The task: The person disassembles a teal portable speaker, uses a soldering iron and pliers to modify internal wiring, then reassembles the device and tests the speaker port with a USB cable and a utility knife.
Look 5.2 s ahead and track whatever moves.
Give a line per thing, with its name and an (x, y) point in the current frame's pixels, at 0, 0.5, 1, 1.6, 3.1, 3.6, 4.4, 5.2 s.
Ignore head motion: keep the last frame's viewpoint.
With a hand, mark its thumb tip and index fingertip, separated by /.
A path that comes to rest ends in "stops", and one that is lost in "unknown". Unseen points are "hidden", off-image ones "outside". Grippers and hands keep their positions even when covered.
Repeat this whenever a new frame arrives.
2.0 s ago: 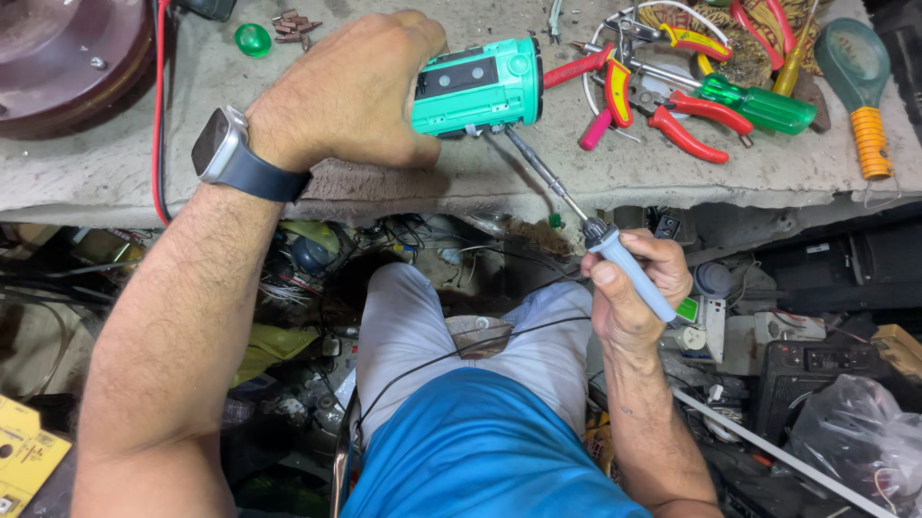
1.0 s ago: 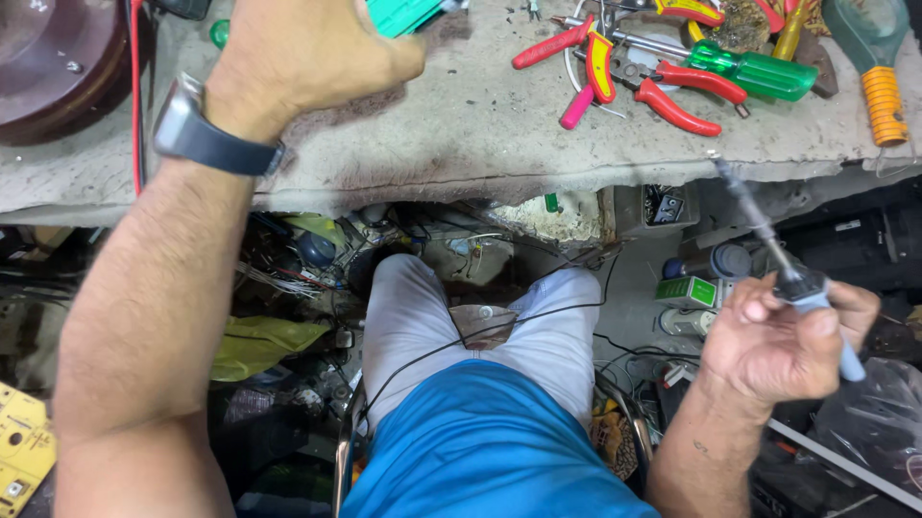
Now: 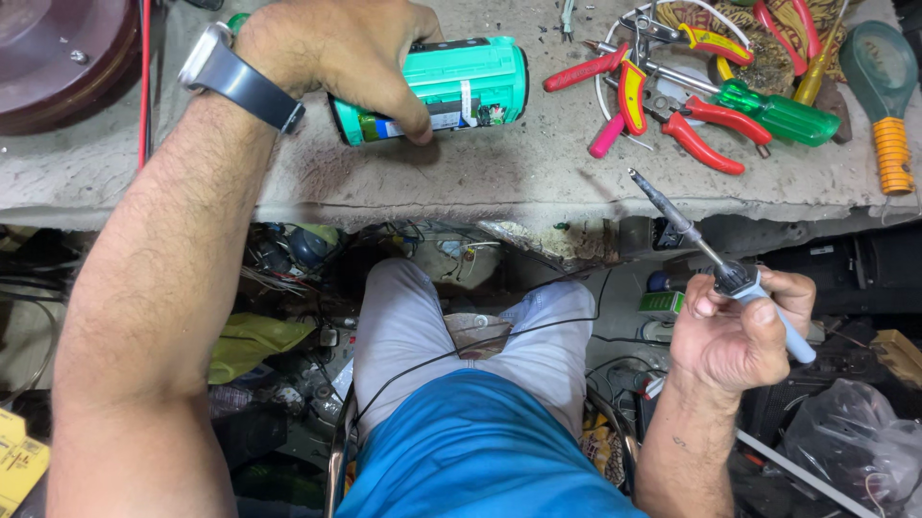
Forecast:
teal portable speaker body: (432, 92) (505, 74) (505, 74) (505, 74) (452, 92) (477, 66) (482, 53) (493, 56)
teal speaker cover panel: (447, 49) (490, 40) (490, 40) (490, 40) (455, 51) (504, 32) (511, 20) (523, 24)
soldering iron with light blue handle: (735, 279) (843, 257) outside (919, 145) (579, 25) (630, 31) (646, 25) (645, 26)
red-handled needle-nose pliers: (689, 121) (689, 121) (689, 121) (689, 121) (340, 288) (446, 365) (422, 362) (423, 225)
left hand: (409, 142)/(408, 71) (424, 152)/outside (464, 112)/outside (680, 165)/(684, 151) (298, 385)/(330, 309) (434, 374)/(444, 328) (429, 406)/(424, 390) (409, 272)/(412, 227)
right hand: (764, 304)/(760, 295) (875, 301)/(878, 265) (896, 287)/outside (757, 178)/(884, 164) (537, 128)/outside (535, 132)/(624, 28) (531, 145)/(641, 26) (531, 143)/(637, 31)

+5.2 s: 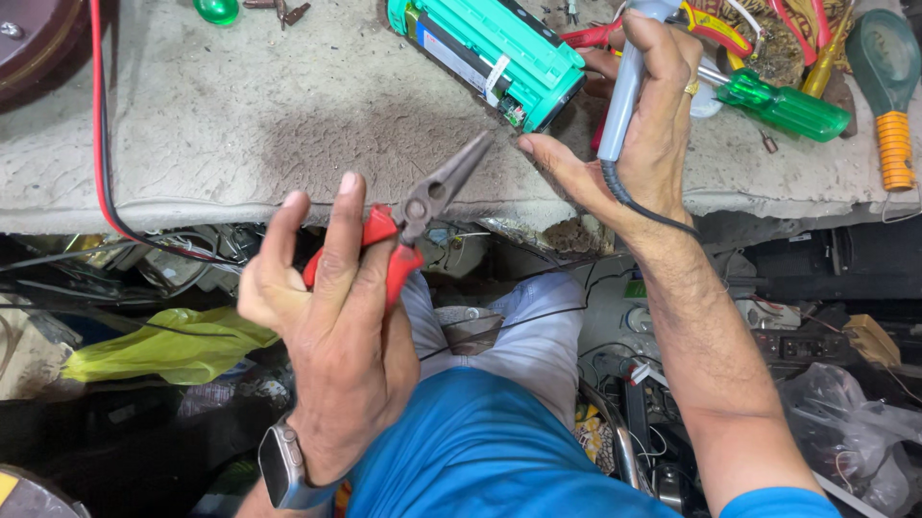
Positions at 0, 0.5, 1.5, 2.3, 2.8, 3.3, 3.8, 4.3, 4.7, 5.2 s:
teal portable speaker body: (484, 52) (483, 50) (485, 50) (484, 50) (591, 174) stops
soldering iron with light blue handle: (644, 26) (640, 15) (639, 13) (637, 22) (690, 119) (615, 254) (613, 242) (591, 246) (576, 251) (591, 255)
red-handled needle-nose pliers: (403, 230) (449, 188) (452, 179) (468, 141) hidden hidden hidden hidden hidden hidden
left hand: (388, 284)/(392, 236) (421, 271)/(419, 196) (436, 257)/(423, 185) (448, 203)/(428, 203) (469, 85)/(441, 87) (468, 107)/(440, 105) (466, 125)/(442, 117) (476, 136)/(453, 124) (477, 142)/(457, 127) (486, 144)/(469, 124)
right hand: (519, 146)/(636, 32) (518, 143)/(630, 29) (517, 143)/(621, 34) (515, 139)/(625, 38) (617, 184)/(699, 139) (639, 286)/(656, 268) (653, 276)/(653, 261) (609, 278)/(631, 263) (582, 275)/(608, 263) (594, 274)/(608, 258)

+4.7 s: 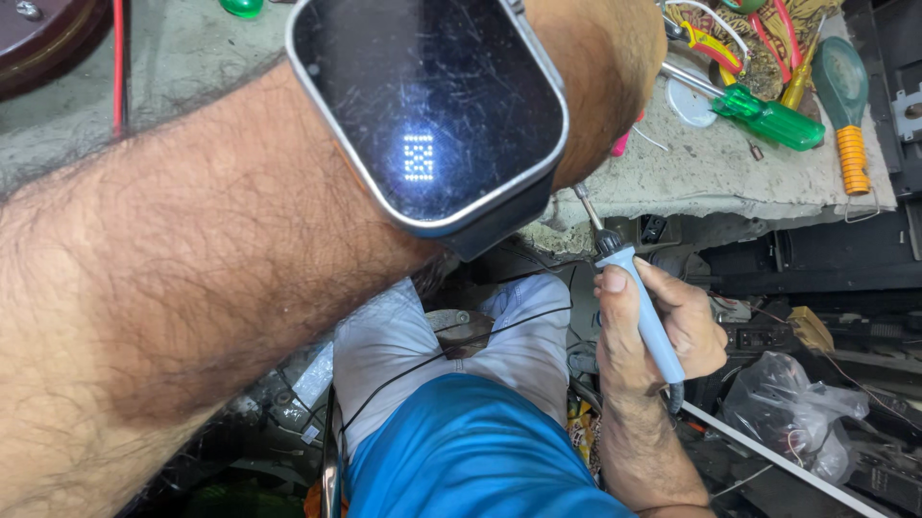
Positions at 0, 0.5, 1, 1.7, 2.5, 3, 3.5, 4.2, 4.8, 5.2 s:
soldering iron with light blue handle: (611, 248) (626, 250) (639, 262) (700, 293) (704, 326) (902, 373) outside outside (894, 418) (832, 307)
red-handled needle-nose pliers: hidden hidden hidden hidden hidden (626, 128) (606, 67) (737, 103) (698, 88) (520, 114)
left hand: (551, 139)/(532, 124) (557, 141)/(540, 122) (569, 121)/(555, 100) (623, 97)/(609, 81) unknown
right hand: (620, 269)/(640, 258) (633, 268)/(641, 254) (647, 278)/(660, 276) (724, 322)/(731, 309) (741, 350)/(743, 340) outside outside outside outside/(911, 432) (883, 303)/(835, 300)

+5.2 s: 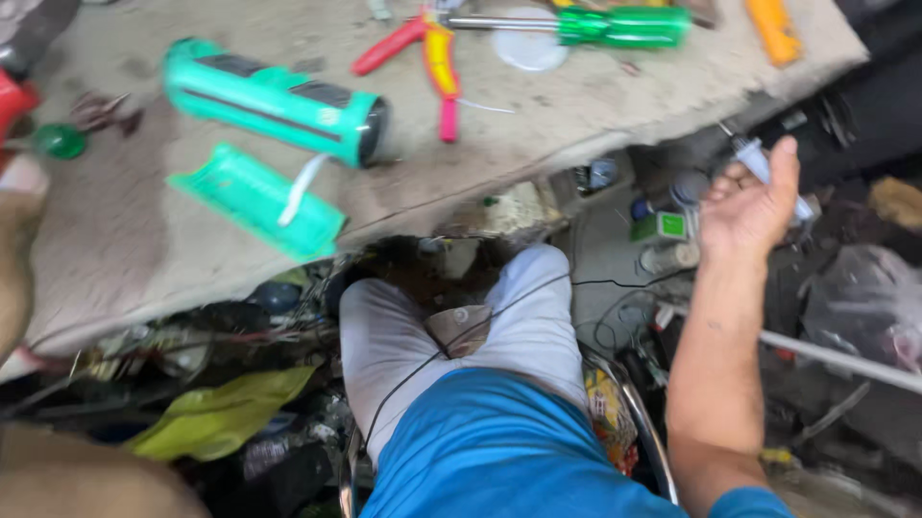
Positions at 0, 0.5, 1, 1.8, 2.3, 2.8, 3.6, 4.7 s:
teal portable speaker body: (277, 104) (277, 104) (261, 69) (243, 74) (238, 72) (224, 83) (265, 75) (259, 80)
teal speaker cover panel: (259, 201) (259, 201) (239, 175) (165, 6) (205, 34) (219, 31) (107, 59) (110, 52)
soldering iron with light blue handle: (752, 155) (727, 147) stops
red-handled needle-nose pliers: (215, 78) (50, 186) (19, 193) stops
right hand: (810, 129)/(761, 145) (449, 207)/(475, 187) (315, 133)/(299, 51) (285, 30)/(267, 9) (293, 66)/(268, 1) (296, 102)/(261, 12) (280, 97)/(248, 7) (274, 72)/(253, 59)

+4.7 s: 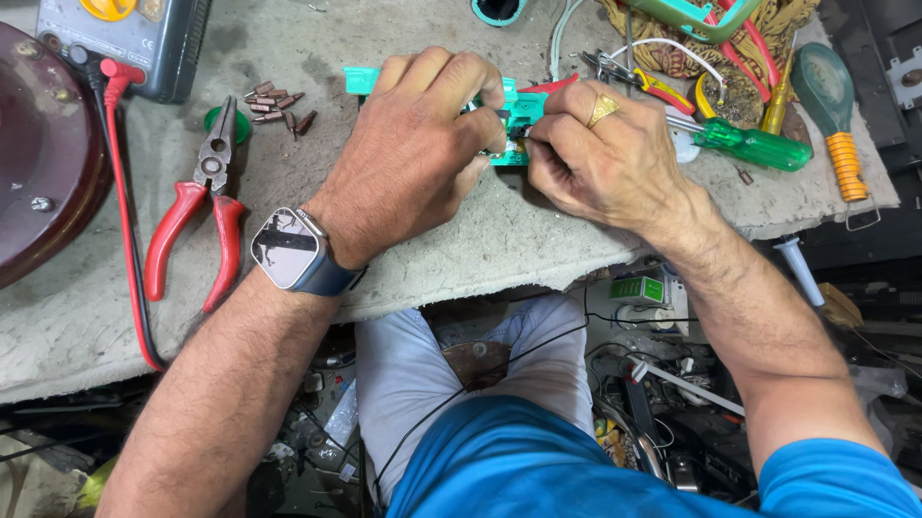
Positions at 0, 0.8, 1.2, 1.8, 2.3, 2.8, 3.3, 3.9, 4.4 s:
teal portable speaker body: (507, 144) (512, 137) (506, 137) (503, 135) (502, 134) (510, 124) (504, 136) (480, 123) (544, 49)
teal speaker cover panel: (363, 81) (360, 77) (359, 75) (355, 73) (352, 73) (355, 76) (366, 87) (481, 86) (516, 48)
left hand: (467, 166)/(491, 153) (472, 164)/(490, 138) (469, 167)/(487, 140) (473, 153)/(485, 130) (468, 154)/(486, 127) (468, 160)/(489, 130) (495, 175)/(532, 96) (472, 175)/outside (563, 91)/outside
right hand: (537, 145)/(544, 137) (538, 145)/(524, 110) (538, 143)/(525, 128) (537, 138)/(527, 121) (537, 146)/(538, 120) (562, 157)/(565, 78) (527, 180)/(553, 89) (539, 135)/(562, 58) (579, 84)/(584, 64)

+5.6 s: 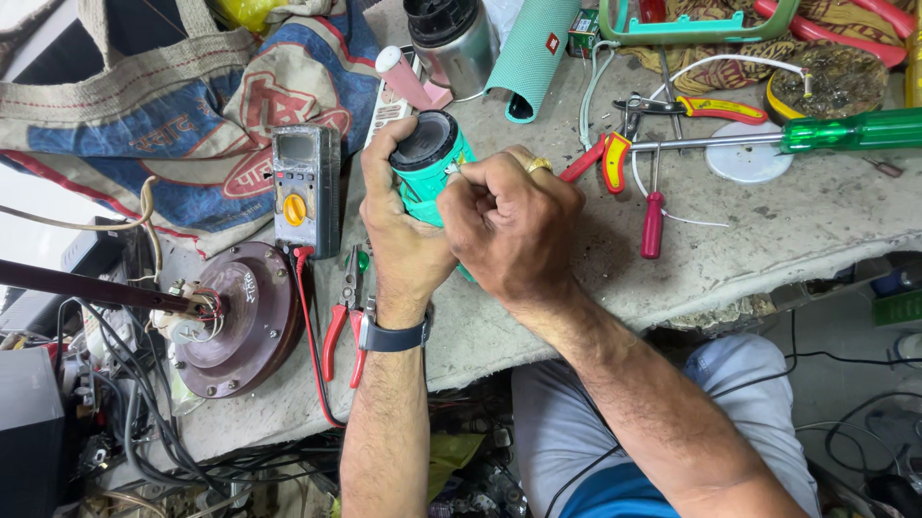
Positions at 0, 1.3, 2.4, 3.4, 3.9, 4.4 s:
teal portable speaker body: (432, 170) (424, 172) (437, 141) (448, 131) (449, 125) (441, 132)
teal speaker cover panel: (415, 190) (411, 180) (459, 247) (468, 245) (469, 244) (458, 245)
left hand: (471, 181)/(407, 124) (453, 171)/(354, 100) (462, 155)/(368, 82) (473, 147)/(381, 73) (474, 156)/(388, 69) (470, 154)/(377, 68)
right hand: (455, 175)/(472, 183) (454, 128)/(470, 126) (458, 116)/(457, 103) (458, 112)/(441, 88) (473, 116)/(465, 104) (466, 110)/(447, 97)

